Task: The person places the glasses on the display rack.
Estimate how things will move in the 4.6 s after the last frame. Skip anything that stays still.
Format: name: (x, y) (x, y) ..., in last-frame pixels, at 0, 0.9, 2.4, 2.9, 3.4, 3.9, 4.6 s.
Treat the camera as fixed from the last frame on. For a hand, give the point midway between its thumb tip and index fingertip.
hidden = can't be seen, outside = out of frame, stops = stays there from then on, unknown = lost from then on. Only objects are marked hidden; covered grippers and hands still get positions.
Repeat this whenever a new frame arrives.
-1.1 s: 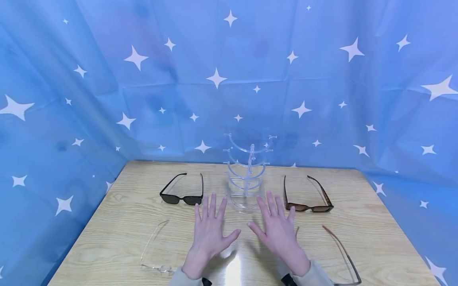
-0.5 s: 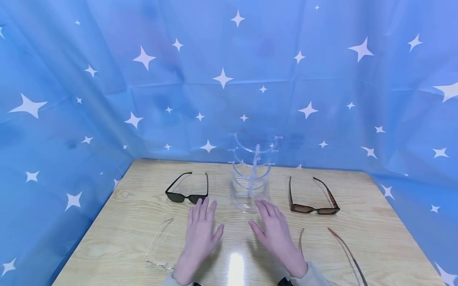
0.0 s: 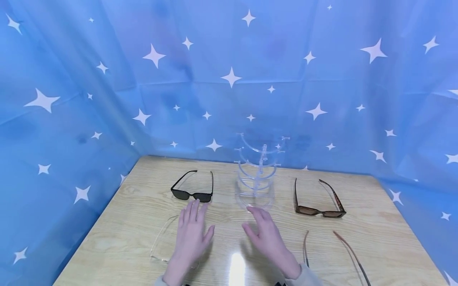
clear-framed glasses: (169, 261) (169, 261) (173, 265) (175, 265) (186, 264) (204, 263) (230, 259)
left hand: (215, 216) (185, 221) (163, 239) (164, 240) (175, 241) (188, 241) (211, 242)
right hand: (251, 216) (227, 234) (203, 257) (206, 257) (219, 255) (234, 252) (258, 246)

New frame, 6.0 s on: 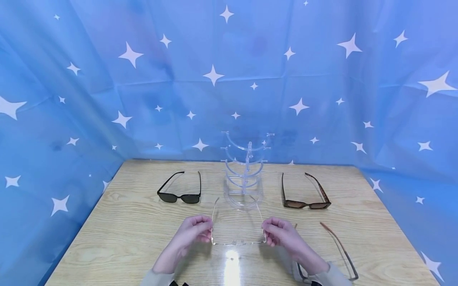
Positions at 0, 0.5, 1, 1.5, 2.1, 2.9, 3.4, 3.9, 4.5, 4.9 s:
clear-framed glasses: (238, 243) (241, 235) (243, 225) (243, 212) (244, 202) (244, 191) stops
left hand: (219, 226) (223, 217) (226, 208) (228, 196) (231, 187) (230, 179) stops
right hand: (268, 229) (271, 223) (272, 215) (272, 203) (273, 191) (270, 181) stops

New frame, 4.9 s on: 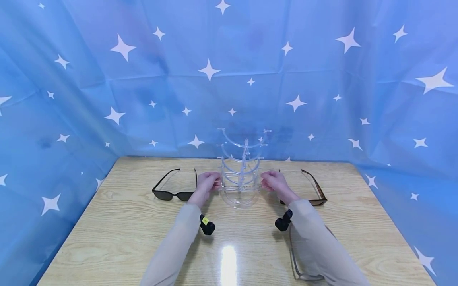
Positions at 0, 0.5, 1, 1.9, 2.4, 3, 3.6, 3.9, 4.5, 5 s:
left hand: (225, 175) (223, 179) (222, 188) (211, 207) (199, 214) (177, 218) (156, 204) (150, 190) (156, 183) (161, 181)
right hand: (267, 176) (273, 179) (268, 187) (250, 202) (236, 208) (218, 209) (211, 200) (209, 192) (205, 187) (201, 186)

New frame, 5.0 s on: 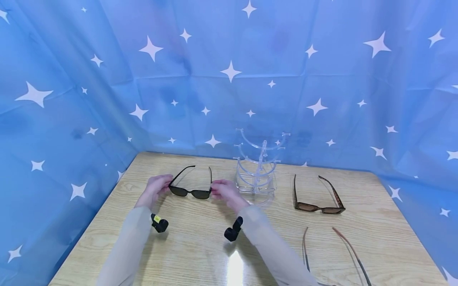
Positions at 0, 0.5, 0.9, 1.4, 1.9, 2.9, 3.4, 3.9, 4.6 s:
black sunglasses: (190, 191) (189, 193) (188, 197) (189, 204) (193, 212) (211, 221) (222, 225) (233, 228) (244, 226)
left hand: (177, 177) (176, 179) (175, 184) (177, 191) (179, 199) (196, 204) (206, 208) (217, 210) (227, 207)
right hand: (216, 185) (216, 187) (215, 189) (216, 193) (222, 199) (242, 209) (253, 213) (265, 217) (276, 215)

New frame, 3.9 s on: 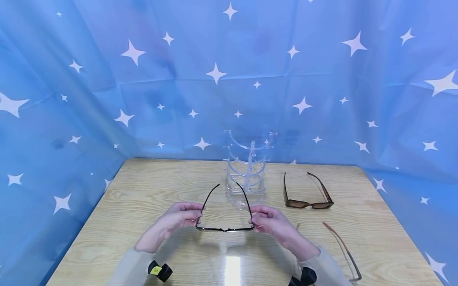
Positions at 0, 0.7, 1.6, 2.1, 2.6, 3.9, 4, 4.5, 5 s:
black sunglasses: (225, 230) (236, 227) (244, 211) (244, 200) (245, 188) (247, 177) stops
left hand: (208, 213) (218, 209) (226, 195) (226, 185) (227, 176) (232, 166) stops
right hand: (256, 216) (267, 214) (274, 198) (273, 187) (273, 176) (274, 165) stops

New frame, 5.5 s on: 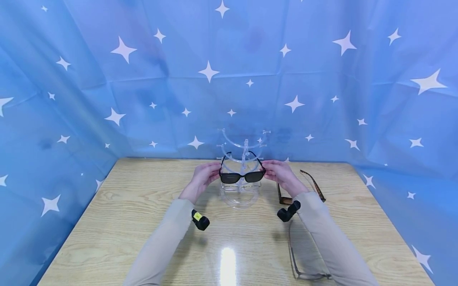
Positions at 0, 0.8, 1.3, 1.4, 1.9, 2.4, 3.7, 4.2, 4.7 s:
left hand: (226, 165) (221, 177) (222, 189) (223, 192) (233, 205) (246, 217) (292, 255) (298, 258) (300, 258)
right hand: (268, 164) (275, 176) (277, 190) (278, 192) (286, 204) (298, 214) (333, 234) (348, 241) (351, 249)

